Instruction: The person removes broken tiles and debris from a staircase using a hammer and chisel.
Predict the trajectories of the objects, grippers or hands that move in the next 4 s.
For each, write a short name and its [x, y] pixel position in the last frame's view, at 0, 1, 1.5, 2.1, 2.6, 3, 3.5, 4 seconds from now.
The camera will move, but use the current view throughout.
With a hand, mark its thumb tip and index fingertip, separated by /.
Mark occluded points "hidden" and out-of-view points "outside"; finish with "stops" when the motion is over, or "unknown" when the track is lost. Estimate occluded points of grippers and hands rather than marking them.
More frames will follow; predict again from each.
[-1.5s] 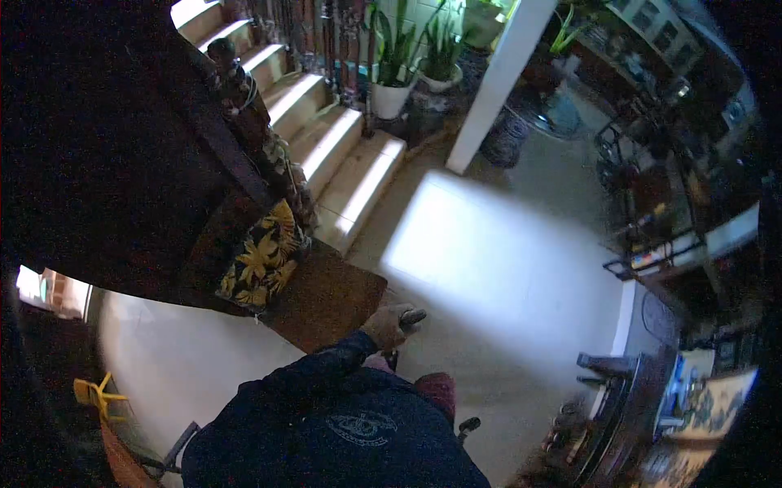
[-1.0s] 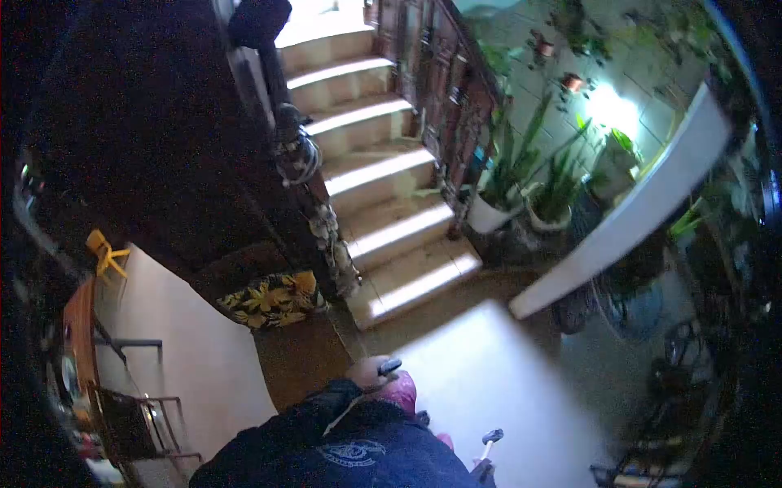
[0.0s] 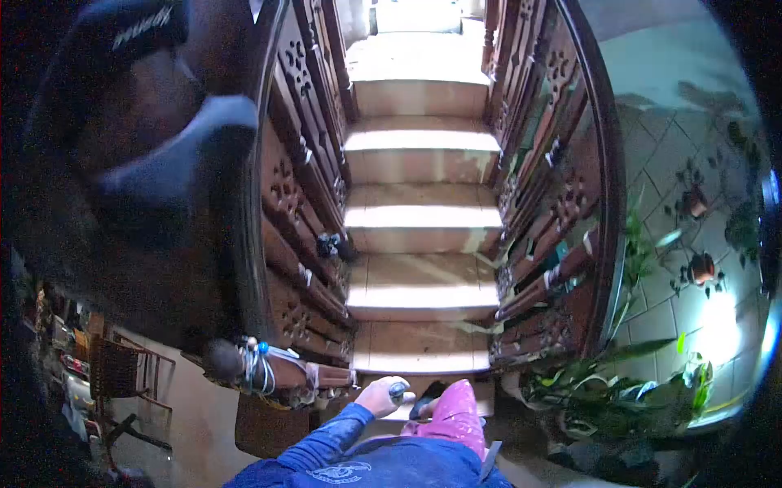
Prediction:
metal scraper with dark handle: [400, 392] [372, 112] [369, 37] outside outside outside outside outside
black rubber mallet with pale wooden handle: hidden [514, 253] [507, 184] [480, 76] [473, 9] outside outside outside
left hand: [413, 397]/[407, 387] [384, 110]/[382, 111] [377, 35]/[374, 40] outside outside outside outside outside
right hand: [465, 439]/[472, 443] [498, 280]/[507, 288] [511, 197]/[522, 207] [483, 77]/[494, 85] [473, 5]/[481, 9] outside [456, 3]/[464, 7] outside

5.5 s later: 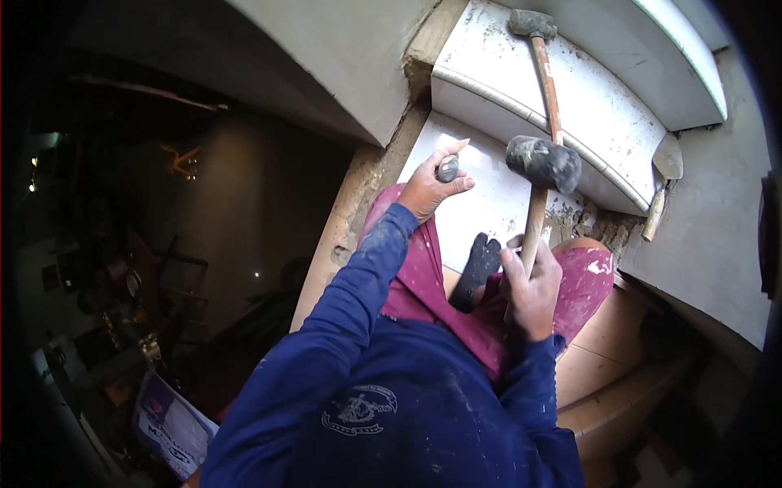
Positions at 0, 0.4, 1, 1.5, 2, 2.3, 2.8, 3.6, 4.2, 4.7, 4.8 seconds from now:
metal scraper with dark handle: [448, 166] [425, 149] [432, 128] [425, 133] [421, 123] [423, 124] [430, 137] [422, 137] [418, 119] [410, 122] [409, 122]
black rubber mallet with pale wooden handle: [540, 185] [551, 153] [539, 159] [469, 158] [492, 163] [473, 157] [465, 132] [467, 139] [464, 138] [431, 128] [427, 142]
left hand: [462, 173]/[461, 155] [430, 148]/[429, 144] [423, 117]/[425, 116] [417, 121]/[422, 121] [410, 112]/[416, 112] [412, 113]/[420, 112] [419, 124]/[426, 122] [412, 123]/[414, 126] [410, 105]/[412, 105] [406, 119]/[405, 118] [396, 110]/[397, 109]
right hand: [507, 250]/[513, 248] [515, 214]/[513, 212] [494, 179]/[479, 192] [457, 187]/[458, 197] [461, 178]/[460, 185] [449, 173]/[452, 182] [454, 161]/[459, 172] [455, 161]/[460, 168] [457, 161]/[458, 170] [442, 154]/[448, 165] [435, 154]/[442, 157]

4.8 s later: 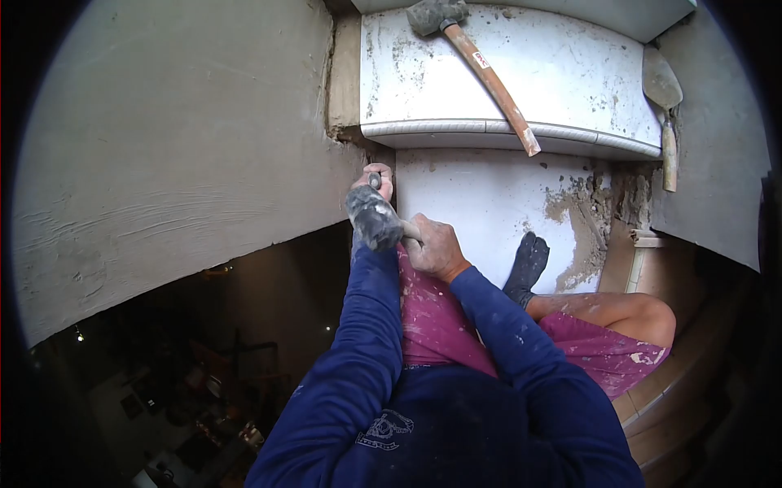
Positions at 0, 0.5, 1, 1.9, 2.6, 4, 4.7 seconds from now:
metal scraper with dark handle: [375, 181] [364, 181] [377, 185] [369, 171] [381, 178] [404, 188] [399, 192]
black rubber mallet with pale wooden handle: [386, 223] [370, 214] [360, 205] [373, 186] [428, 166] [415, 178] [425, 182]
left hand: [357, 176]/[357, 174] [352, 172]/[353, 172] [365, 168]/[365, 168] [353, 159]/[353, 161] [368, 169]/[370, 168] [392, 183]/[391, 184] [392, 185]/[392, 186]
right hand: [398, 236]/[410, 228] [399, 230]/[411, 227] [388, 233]/[407, 232] [403, 218]/[418, 217] [435, 209]/[447, 212] [419, 219]/[432, 222] [429, 224]/[439, 229]

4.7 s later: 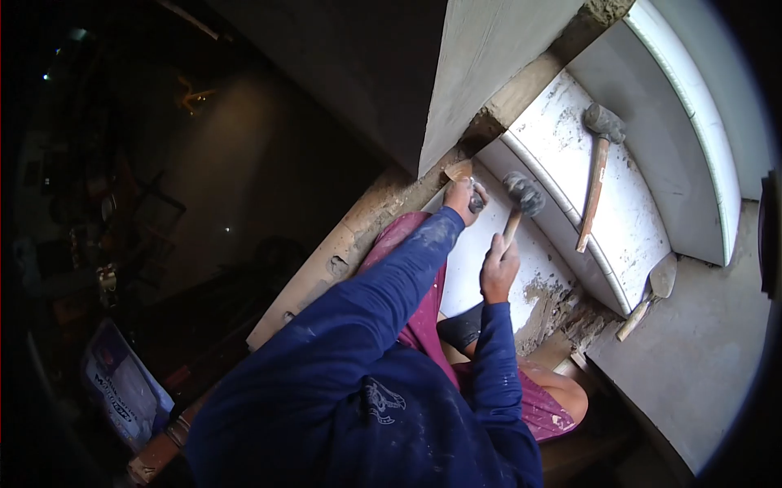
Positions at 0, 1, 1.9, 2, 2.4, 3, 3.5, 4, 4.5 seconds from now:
metal scraper with dark handle: [470, 190] [457, 203] [438, 208] [434, 216] [416, 229] [457, 164] [468, 153] stops
black rubber mallet with pale wooden handle: [518, 207] [534, 207] [512, 219] [535, 233] [633, 260] [546, 189] [545, 198] [510, 169] [508, 168]
left hand: [468, 181]/[472, 182] [451, 190]/[454, 192] [435, 194]/[438, 192] [436, 204]/[438, 199] [408, 232]/[413, 213] [465, 169]/[459, 158] [479, 159]/[466, 155] [485, 157]/[474, 153] [484, 164]/[471, 155]
right hand: [498, 235]/[495, 243] [516, 237]/[513, 251] [497, 258]/[496, 271] [518, 276]/[515, 290] [617, 317]/[616, 324] [534, 234]/[537, 243] [528, 239]/[529, 241] [510, 201]/[520, 178] [499, 205]/[511, 180]

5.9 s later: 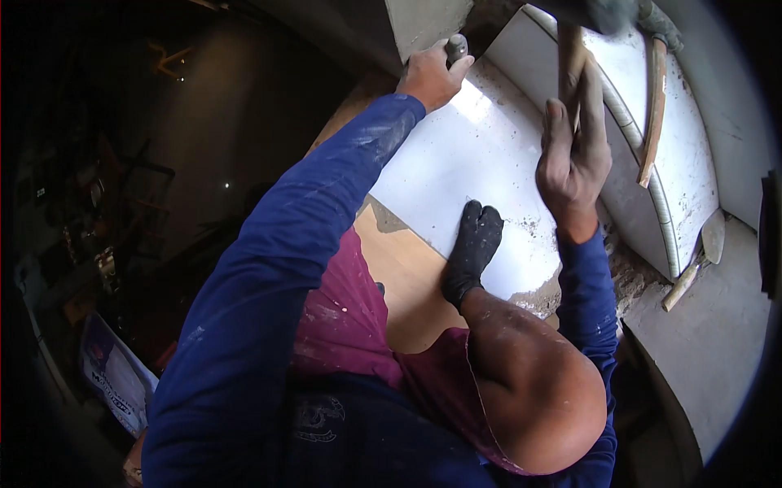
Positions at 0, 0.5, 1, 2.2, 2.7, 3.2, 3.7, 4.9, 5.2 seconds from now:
metal scraper with dark handle: [455, 49] [462, 57] [420, 78] [383, 85] [377, 94] [371, 98] [355, 110] [356, 116] [346, 117]
black rubber mallet with pale wooden handle: [572, 33] [517, 47] [520, 61] [380, 84] [265, 41] [309, 76] [271, 70] [322, 86] [260, 72]
left hand: [468, 63]/[455, 56] [472, 65]/[464, 54] [436, 89]/[422, 83] [396, 100]/[383, 102] [389, 105]/[377, 108] [382, 102]/[372, 106] [367, 119]/[355, 123] [362, 119]/[358, 122] [355, 126]/[347, 128]
right hand: [550, 98]/[581, 54] [529, 118]/[545, 72] [530, 136]/[545, 90] [438, 141]/[406, 92] [346, 100]/[281, 46] [379, 97]/[328, 66] [342, 111]/[293, 73] [390, 106]/[354, 86] [332, 97]/[277, 71]

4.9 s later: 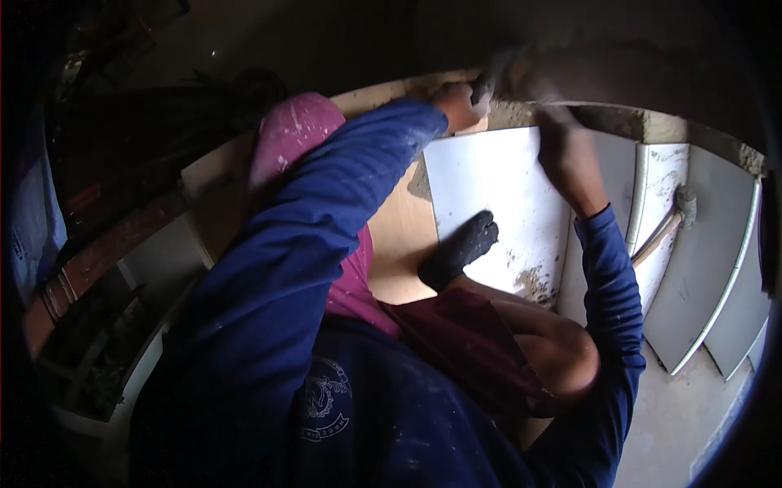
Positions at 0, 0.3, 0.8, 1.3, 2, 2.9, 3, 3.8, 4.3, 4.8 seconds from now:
metal scraper with dark handle: [480, 95] [477, 90] [461, 99] [453, 92] [446, 96] [453, 111] [455, 114] [457, 109] [451, 117] [440, 105]
black rubber mallet with pale wooden handle: [516, 70] [548, 42] [490, 72] [542, 29] [544, 15] [525, 78] [538, 90] [548, 90] [617, 104] [522, 100]
left hand: [488, 103]/[473, 99] [483, 105]/[464, 96] [472, 111]/[449, 103] [462, 103]/[442, 93] [456, 112]/[433, 101] [460, 119]/[443, 115] [461, 127]/[447, 120] [465, 125]/[454, 114] [462, 132]/[448, 126] [450, 115]/[432, 111]
right hand: [549, 131]/[539, 95] [566, 112]/[570, 67] [523, 124]/[510, 83] [559, 102]/[564, 58] [565, 84]/[571, 33] [541, 141]/[546, 96] [542, 152]/[549, 113] [549, 151]/[556, 131] [555, 151]/[556, 136] [524, 148]/[534, 143]

